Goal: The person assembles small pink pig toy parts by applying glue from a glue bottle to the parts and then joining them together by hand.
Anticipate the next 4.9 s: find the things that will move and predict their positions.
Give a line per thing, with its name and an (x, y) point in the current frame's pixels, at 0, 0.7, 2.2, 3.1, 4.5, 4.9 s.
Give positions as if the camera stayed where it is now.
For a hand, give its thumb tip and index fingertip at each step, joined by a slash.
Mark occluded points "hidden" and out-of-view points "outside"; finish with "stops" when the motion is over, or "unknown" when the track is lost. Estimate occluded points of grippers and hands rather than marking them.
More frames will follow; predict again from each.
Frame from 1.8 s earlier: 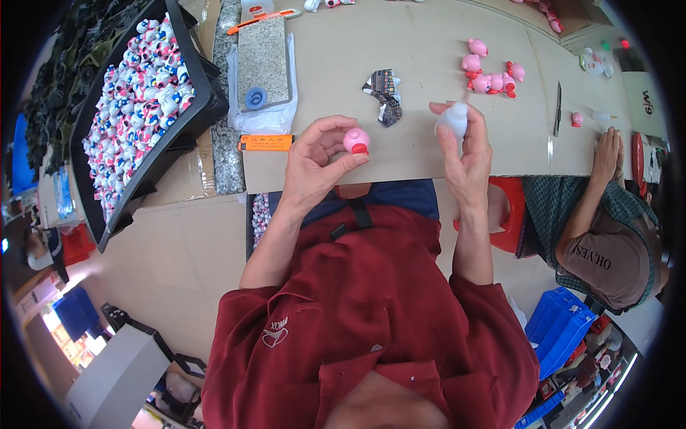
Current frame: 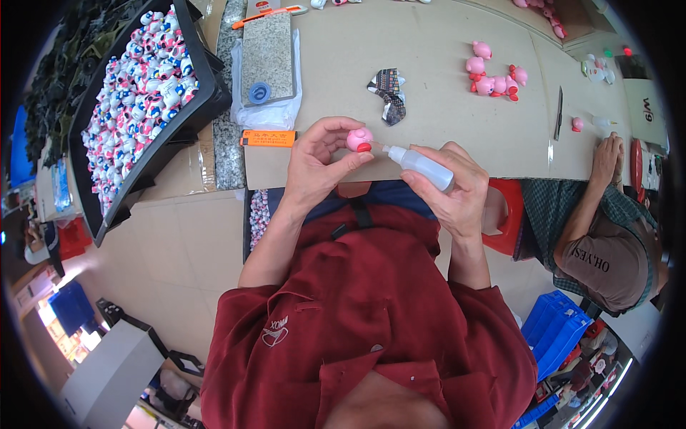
dark patterned cloth: (388, 94) (388, 94) (409, 109) (395, 97) (369, 137) (395, 99)
left hand: (367, 158)/(359, 124) (365, 156)/(358, 122) (353, 150)/(344, 119) (352, 153)/(356, 130) (356, 154)/(346, 114) (360, 149)/(348, 109)

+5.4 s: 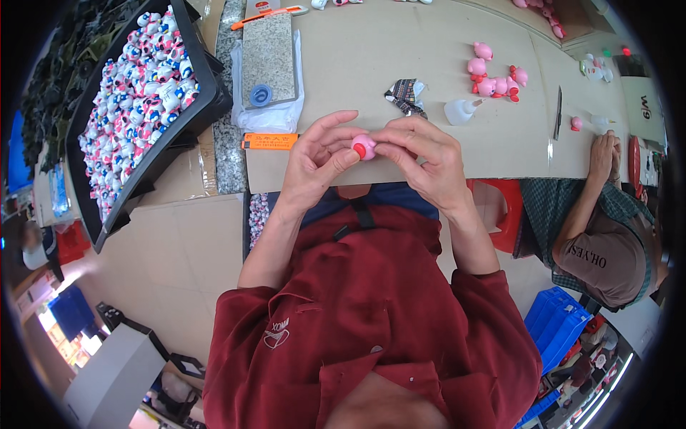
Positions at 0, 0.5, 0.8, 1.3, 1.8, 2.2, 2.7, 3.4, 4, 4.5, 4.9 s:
pink pig toy with red feet: (363, 147) (363, 154) (363, 154) (362, 153) (362, 153) (362, 147) (369, 145) (375, 157) (369, 148) (368, 157) (368, 154)
left hand: (357, 153)/(352, 113) (361, 160)/(355, 115) (362, 162)/(356, 116) (361, 161)/(356, 116) (360, 160)/(356, 116) (358, 155)/(352, 114) (365, 159)/(362, 128) (370, 171)/(370, 154) (367, 161)/(363, 135) (367, 168)/(366, 140) (370, 168)/(370, 137)
right hand: (384, 146)/(379, 135) (383, 155)/(380, 146) (383, 155)/(380, 148) (383, 155)/(379, 148) (382, 154)/(379, 146) (380, 147)/(380, 137) (381, 155)/(385, 140) (390, 166)/(392, 156) (382, 156)/(381, 138) (377, 167)/(377, 146) (381, 164)/(380, 143)

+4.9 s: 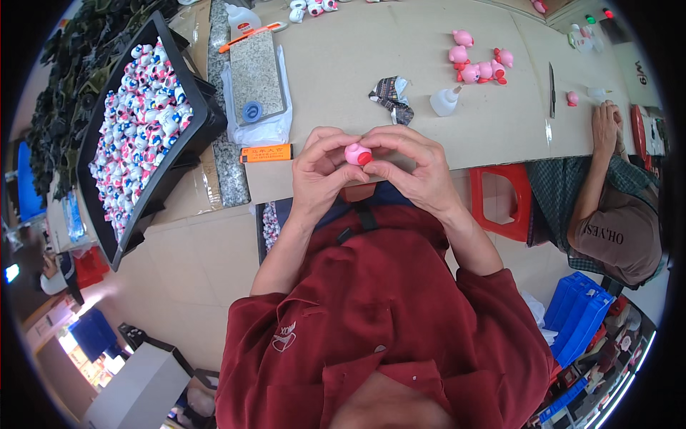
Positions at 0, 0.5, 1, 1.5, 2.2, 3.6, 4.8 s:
left hand: (362, 168)/(358, 138) (354, 162)/(357, 148) (350, 157)/(349, 148) (356, 158)/(358, 147) (356, 160)/(361, 147) (362, 167)/(358, 131) (356, 161)/(356, 138)

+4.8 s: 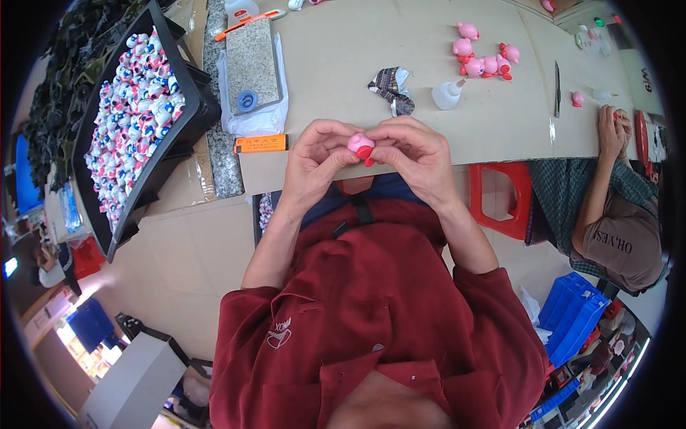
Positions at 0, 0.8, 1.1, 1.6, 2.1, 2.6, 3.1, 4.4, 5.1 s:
pink pig toy with red feet: (361, 147) (359, 143) (358, 139) (355, 134) (353, 135) (353, 136) (353, 135) (357, 134) (350, 136)
translucent glue bottle: (447, 94) (447, 94) (447, 94) (436, 123) (418, 164) (413, 163) (413, 162) (448, 94) (448, 94)
dark patterned cloth: (392, 90) (392, 90) (392, 90) (392, 90) (392, 90) (392, 90) (392, 90) (392, 90) (357, 125)
left hand: (354, 154)/(354, 130) (362, 156)/(355, 131) (362, 154)/(355, 125) (359, 150)/(352, 118) (361, 150)/(352, 120) (362, 151)/(353, 121) (362, 150)/(352, 122) (362, 151)/(348, 120) (361, 147)/(343, 116)
right hand: (375, 152)/(370, 136) (445, 117)/(468, 99) (427, 104)/(458, 77) (427, 128)/(436, 104) (400, 171)/(412, 142) (397, 171)/(408, 141) (396, 169)/(407, 141) (453, 113)/(471, 100) (373, 139)/(361, 133)

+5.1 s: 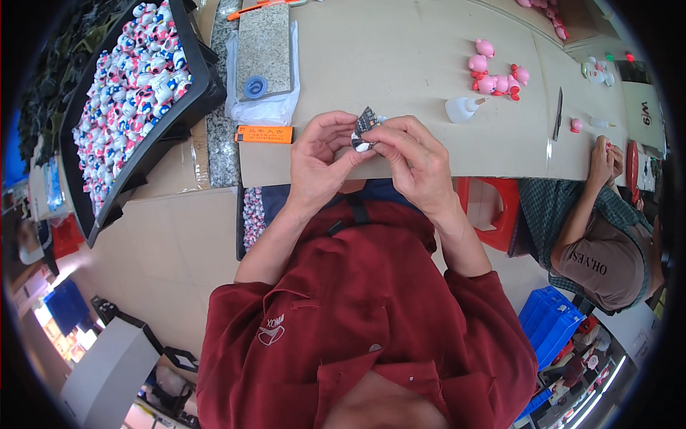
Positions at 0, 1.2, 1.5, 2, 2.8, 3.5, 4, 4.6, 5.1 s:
dark patterned cloth: (367, 128) (393, 103) stops
left hand: (368, 150)/(353, 117) (346, 127)/(355, 116) (350, 130)/(357, 115) (353, 131)/(356, 114) stops
right hand: (380, 144)/(370, 136) (377, 132)/(371, 119) (377, 133)/(371, 123) (374, 132)/(370, 128) (374, 133)/(371, 128) (376, 135)/(370, 130) (377, 137)/(372, 130) (376, 135)/(371, 130) (378, 130)/(373, 125)

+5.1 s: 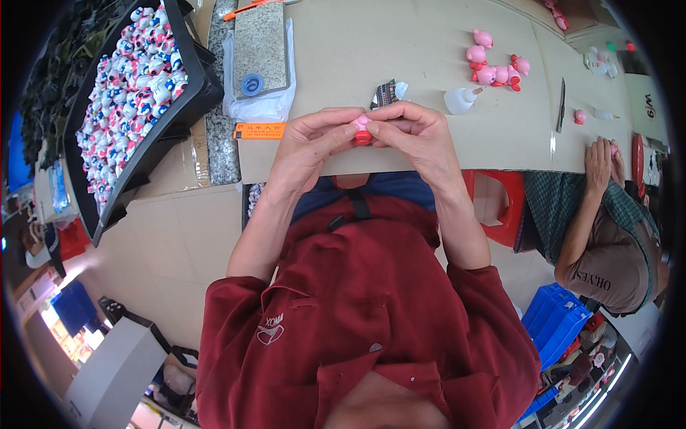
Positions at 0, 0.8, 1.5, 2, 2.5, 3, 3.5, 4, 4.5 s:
pink pig toy with red feet: (362, 129) (361, 133) (359, 127) (358, 122) (355, 125) (362, 138) (361, 146) (360, 148) (360, 158)
dark patterned cloth: (389, 93) (389, 93) (389, 93) (385, 103) (389, 112) (378, 118) stops
left hand: (352, 126)/(361, 110) (354, 132)/(360, 113) (353, 137)/(358, 110) (352, 135)/(354, 104) (351, 134)/(351, 105) (357, 140)/(365, 114) (358, 150)/(370, 124) (356, 154)/(368, 128) (357, 166)/(372, 137)
right hand: (374, 123)/(369, 118) (373, 130)/(367, 122) (375, 122)/(366, 116) (389, 118)/(385, 105) (396, 128)/(395, 114) (385, 134)/(378, 123) (382, 147)/(376, 137) (386, 154)/(376, 143) (384, 164)/(376, 154)

